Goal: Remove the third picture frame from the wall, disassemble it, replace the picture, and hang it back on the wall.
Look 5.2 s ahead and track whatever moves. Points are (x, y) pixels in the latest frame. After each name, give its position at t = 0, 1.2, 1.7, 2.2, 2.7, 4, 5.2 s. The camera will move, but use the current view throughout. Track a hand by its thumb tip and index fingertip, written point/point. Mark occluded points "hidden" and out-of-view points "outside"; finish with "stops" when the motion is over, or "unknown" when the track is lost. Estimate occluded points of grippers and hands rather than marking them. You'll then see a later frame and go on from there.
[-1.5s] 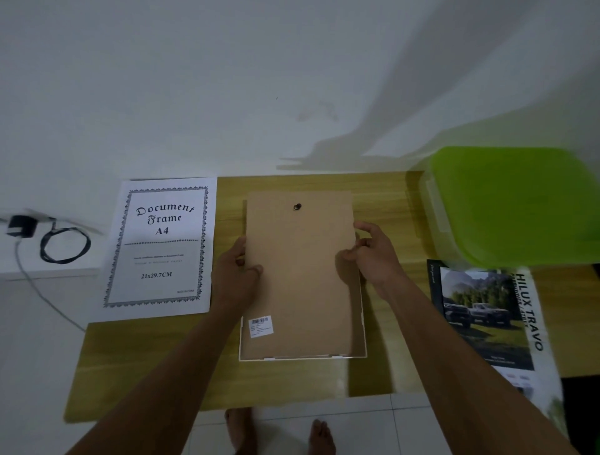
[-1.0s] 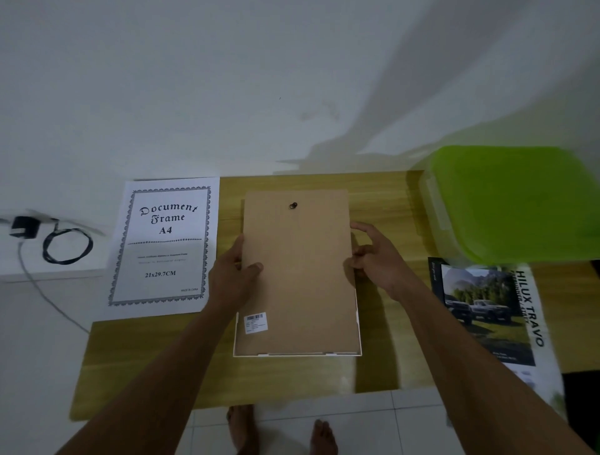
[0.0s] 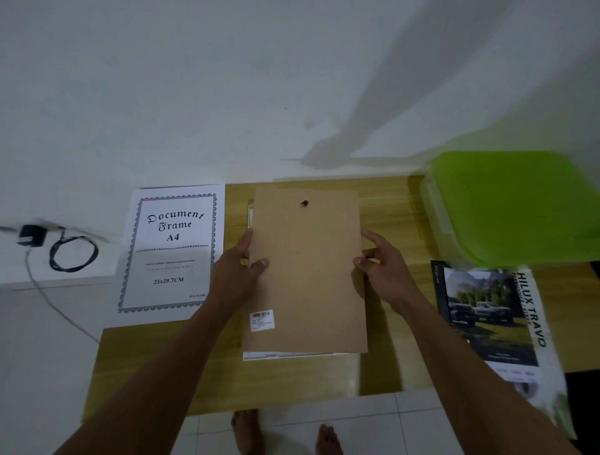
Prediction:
brown backing board: (306, 267) (489, 221) (500, 221) (503, 211) stops
pink flower print: hidden (310, 273) (310, 273) (310, 273) (300, 274) (301, 260) (381, 289)
left hand: (267, 256)/(247, 226) (484, 217)/(461, 179) (475, 210)/(445, 187) (336, 271)/(323, 260) (269, 314)/(246, 286) (264, 286)/(247, 272) (360, 290)/(338, 252)
right hand: (357, 258)/(358, 228) (553, 215)/(559, 191) (565, 204)/(564, 190) (412, 252)/(412, 241) (333, 306)/(349, 281) (346, 281)/(339, 264) (476, 278)/(487, 236)

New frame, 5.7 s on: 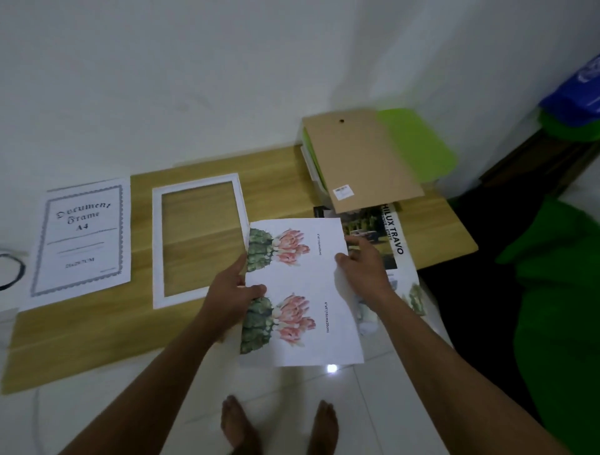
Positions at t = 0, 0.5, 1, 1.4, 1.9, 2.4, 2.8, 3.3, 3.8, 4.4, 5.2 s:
pink flower print: (298, 289) (337, 277) (344, 271) (345, 269) (369, 266) stops
Document Frame A4 sheet: (80, 239) (80, 239) (80, 239) (80, 239) (80, 239) (80, 239) (91, 240) (53, 236) (73, 218) (204, 245) (210, 243)
left hand: (266, 289)/(259, 250) (312, 274)/(306, 250) (321, 273)/(307, 242) (320, 263)/(303, 237) (179, 251)/(171, 243) (46, 258)/(29, 244) (48, 269)/(27, 263) outside outside (144, 246)/(138, 225) (184, 253)/(170, 224)
right hand: (339, 254)/(341, 240) (372, 245)/(375, 231) (379, 243)/(380, 238) (369, 240)/(372, 230) (234, 221)/(242, 214) (100, 231)/(116, 224) (97, 247)/(108, 228) outside/(39, 207) (57, 176)/(47, 175) (217, 212)/(232, 196) (214, 235)/(222, 204)

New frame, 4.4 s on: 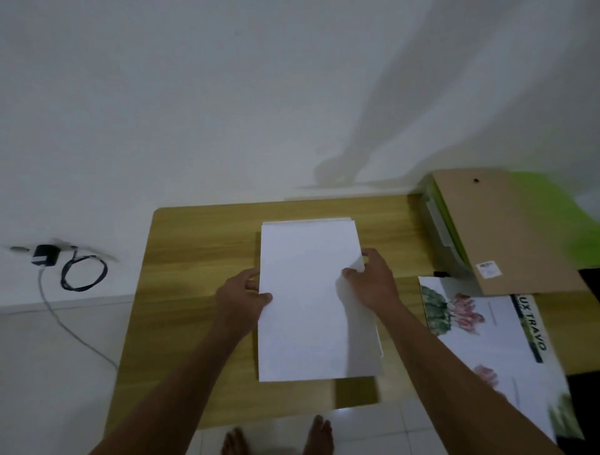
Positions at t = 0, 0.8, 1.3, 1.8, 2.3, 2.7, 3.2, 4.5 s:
Document Frame A4 sheet: (314, 296) (315, 291) (315, 284) (314, 280) (314, 282) stops
left hand: (269, 297)/(261, 269) (303, 308)/(287, 269) (314, 314)/(287, 268) (313, 308)/(287, 266) (308, 309)/(288, 264) (306, 306)/(290, 267) (299, 311)/(288, 269) (287, 243)/(275, 218)
right hand: (345, 268)/(359, 251) (333, 290)/(340, 254) (336, 299)/(340, 264) (340, 291)/(344, 259) (344, 289)/(347, 258) (354, 281)/(359, 251) (340, 300)/(344, 269) (336, 236)/(343, 210)

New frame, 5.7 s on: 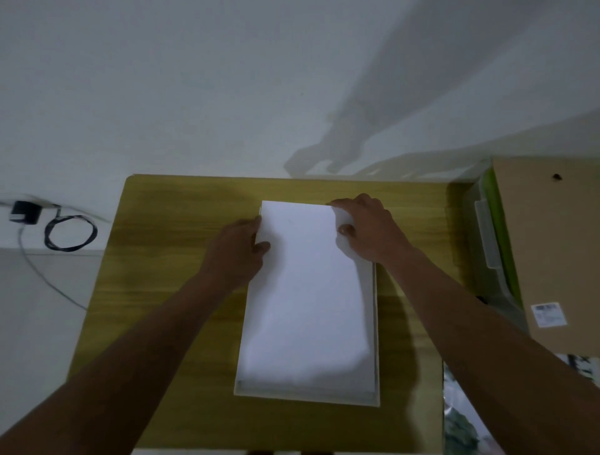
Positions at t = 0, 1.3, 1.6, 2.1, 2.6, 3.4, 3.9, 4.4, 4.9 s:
Document Frame A4 sheet: (309, 293) (313, 287) (312, 286) (312, 282) (312, 280) (312, 283) (313, 281) (314, 279) (314, 289)
left hand: (265, 239)/(256, 212) (278, 393)/(243, 293) (277, 393)/(243, 293) (277, 392)/(243, 292) (278, 392)/(243, 291) (278, 391)/(243, 292) (277, 395)/(243, 292) (275, 403)/(245, 293) (275, 410)/(250, 297)
right hand: (343, 226)/(334, 201) (336, 208)/(324, 204) (333, 204)/(323, 203) (333, 199)/(324, 200) (330, 199)/(322, 198) (315, 215)/(307, 199) (324, 208)/(308, 195) (303, 256)/(307, 216) (295, 368)/(291, 314)

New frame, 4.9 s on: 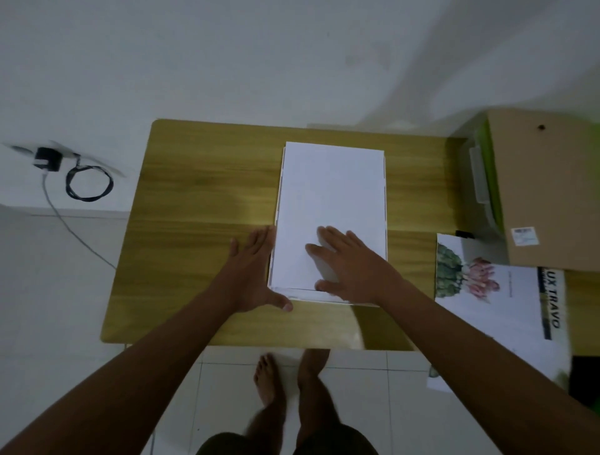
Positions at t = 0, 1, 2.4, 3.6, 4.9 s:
Document Frame A4 sheet: (330, 218) (333, 212) (334, 202) (338, 223) (345, 231)
white picture frame: (330, 223) (333, 225) (330, 224) (337, 225) (345, 232)
left hand: (298, 309)/(274, 224) (294, 308)/(281, 228) (287, 279)/(287, 227) (288, 294)/(283, 226) (292, 300)/(291, 230)
right hand: (314, 281)/(309, 241) (325, 283)/(310, 240) (349, 281)/(337, 251) (356, 303)/(342, 282) (364, 268)/(373, 238)

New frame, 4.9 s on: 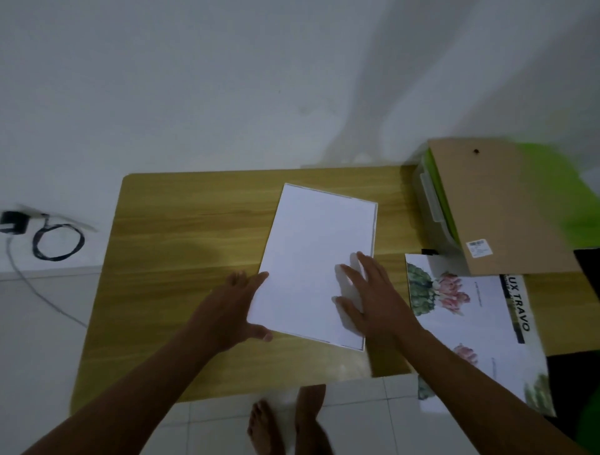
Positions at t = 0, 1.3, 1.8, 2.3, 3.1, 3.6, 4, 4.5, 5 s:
Document Frame A4 sheet: (317, 263) (313, 262) (313, 259) (314, 258) (313, 258) (310, 253) (306, 251) stops
white picture frame: (317, 264) (313, 258) (314, 255) (314, 256) (313, 255) (310, 252) stops
left hand: (273, 339)/(265, 268) (284, 324)/(255, 260) (284, 323)/(252, 258) (284, 322)/(255, 263) (285, 321)/(256, 260) (287, 324)/(254, 278) (288, 323)/(251, 261) (295, 302)/(260, 258) (475, 214)/(449, 194)
right hand: (339, 297)/(344, 266) (330, 204)/(322, 193) (320, 203)/(319, 190) (299, 215)/(307, 196) (301, 209)/(314, 187) (316, 214)/(326, 183) (313, 227)/(327, 192) (338, 226)/(348, 196) (534, 200)/(540, 182)

